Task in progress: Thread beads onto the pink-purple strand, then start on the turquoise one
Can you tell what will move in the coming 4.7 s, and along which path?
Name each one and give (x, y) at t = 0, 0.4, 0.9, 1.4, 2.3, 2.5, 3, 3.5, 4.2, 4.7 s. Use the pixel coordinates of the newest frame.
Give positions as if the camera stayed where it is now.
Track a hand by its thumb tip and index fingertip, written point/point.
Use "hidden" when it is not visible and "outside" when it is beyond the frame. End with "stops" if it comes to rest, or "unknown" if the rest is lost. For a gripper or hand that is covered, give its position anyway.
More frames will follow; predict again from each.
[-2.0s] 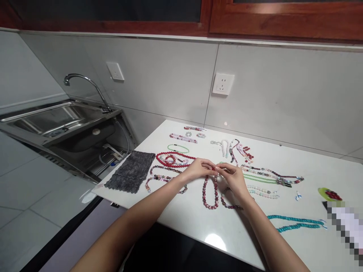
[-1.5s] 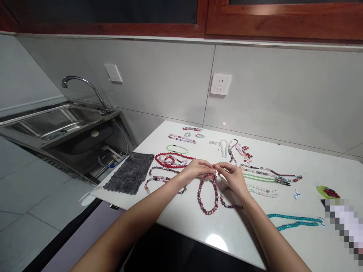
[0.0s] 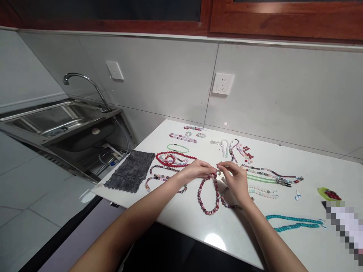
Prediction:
pink-purple bead strand: (209, 194) (208, 195) (208, 194) (208, 194) (208, 194) (208, 194) (209, 193) (208, 186) (210, 187) (211, 193)
left hand: (216, 171)/(218, 172) (219, 173)/(218, 177) (219, 173)/(218, 175) (218, 172)/(218, 174) (218, 172)/(218, 173) (217, 172)/(217, 173) (215, 165)/(214, 167) (216, 163)/(215, 165) (220, 167)/(222, 166) (219, 191)/(223, 186)
right hand: (223, 166)/(219, 167) (220, 167)/(216, 170) (219, 167)/(215, 170) (219, 166)/(216, 168) (220, 165)/(217, 165) (222, 163)/(219, 164) (220, 166)/(219, 164) (214, 170)/(211, 166) (221, 166)/(216, 165) (222, 166)/(216, 167)

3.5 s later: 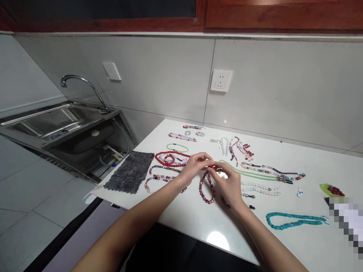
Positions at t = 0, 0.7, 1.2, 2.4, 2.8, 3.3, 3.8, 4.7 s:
pink-purple bead strand: (208, 185) (209, 187) (211, 192) (209, 192) (209, 192) (209, 192) stops
left hand: (215, 162)/(214, 164) (219, 165)/(221, 165) (218, 190)/(222, 185) (216, 164)/(217, 163) (217, 163)/(216, 165) (217, 165)/(217, 165) (218, 172)/(218, 167) (217, 171)/(215, 168)
right hand: (213, 168)/(210, 165) (220, 164)/(215, 164) (222, 164)/(215, 166) (217, 167)/(213, 168) (219, 167)/(219, 167) (222, 166)/(218, 168) (222, 165)/(220, 167) (224, 163)/(223, 165)

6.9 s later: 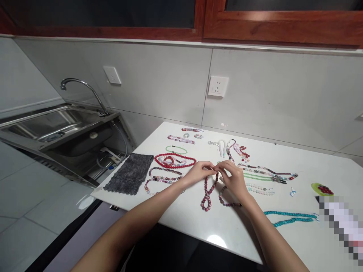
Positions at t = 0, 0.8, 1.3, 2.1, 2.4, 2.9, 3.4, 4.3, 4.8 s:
left hand: (216, 172)/(218, 173) (212, 168)/(213, 171) (211, 167)/(213, 170) (214, 166)/(213, 166) (215, 166)/(214, 166) (216, 166)/(215, 166) (216, 165)/(215, 165) (217, 166)/(215, 167) (217, 169)/(215, 168)

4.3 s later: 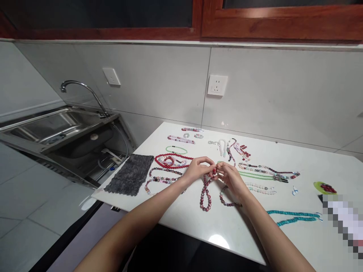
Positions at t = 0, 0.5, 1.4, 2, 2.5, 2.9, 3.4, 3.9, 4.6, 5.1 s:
left hand: (217, 166)/(215, 167) (217, 168)/(215, 168) (211, 176)/(213, 172) (210, 178)/(211, 177) (213, 181)/(211, 180) (215, 177)/(211, 178) (215, 168)/(215, 168) stops
right hand: (221, 166)/(219, 171) (220, 167)/(218, 173) (221, 171)/(222, 176) (222, 173)/(225, 175) (223, 172)/(225, 174) (224, 171)/(226, 173) (222, 169)/(221, 171) (220, 171)/(219, 172) (219, 166)/(215, 167) (219, 167)/(217, 170)

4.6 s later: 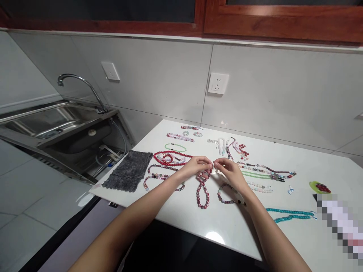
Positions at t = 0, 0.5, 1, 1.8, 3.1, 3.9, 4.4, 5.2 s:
left hand: (213, 167)/(213, 166) (213, 166)/(213, 166) (214, 169)/(213, 169) (211, 166)/(211, 168) (212, 169)/(212, 164) (212, 166)/(210, 160) (211, 165)/(215, 164) (213, 165)/(213, 166)

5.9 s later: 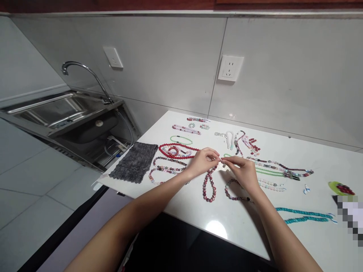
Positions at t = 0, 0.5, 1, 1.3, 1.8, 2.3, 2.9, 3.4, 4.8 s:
right hand: (225, 161)/(222, 161) (224, 162)/(221, 161) (225, 163)/(221, 163) (226, 164)/(222, 164) (226, 163)/(225, 169) stops

